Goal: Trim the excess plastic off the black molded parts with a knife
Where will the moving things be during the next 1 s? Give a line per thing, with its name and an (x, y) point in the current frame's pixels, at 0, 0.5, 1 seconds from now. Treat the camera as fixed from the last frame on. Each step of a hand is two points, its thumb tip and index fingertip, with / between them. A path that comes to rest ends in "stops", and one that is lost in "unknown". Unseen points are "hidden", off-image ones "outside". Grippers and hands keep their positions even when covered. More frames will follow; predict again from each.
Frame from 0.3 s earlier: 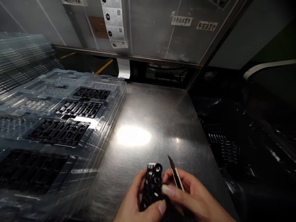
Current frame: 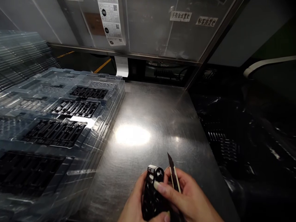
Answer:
black molded plastic part: (154, 192) (148, 181) (149, 175)
slim utility knife: (174, 176) (170, 175) (168, 172)
left hand: (170, 213)/(155, 170) (157, 190)/(143, 160) (159, 179)/(148, 158)
right hand: (156, 185)/(163, 188) (167, 179)/(167, 193) (165, 173)/(166, 190)

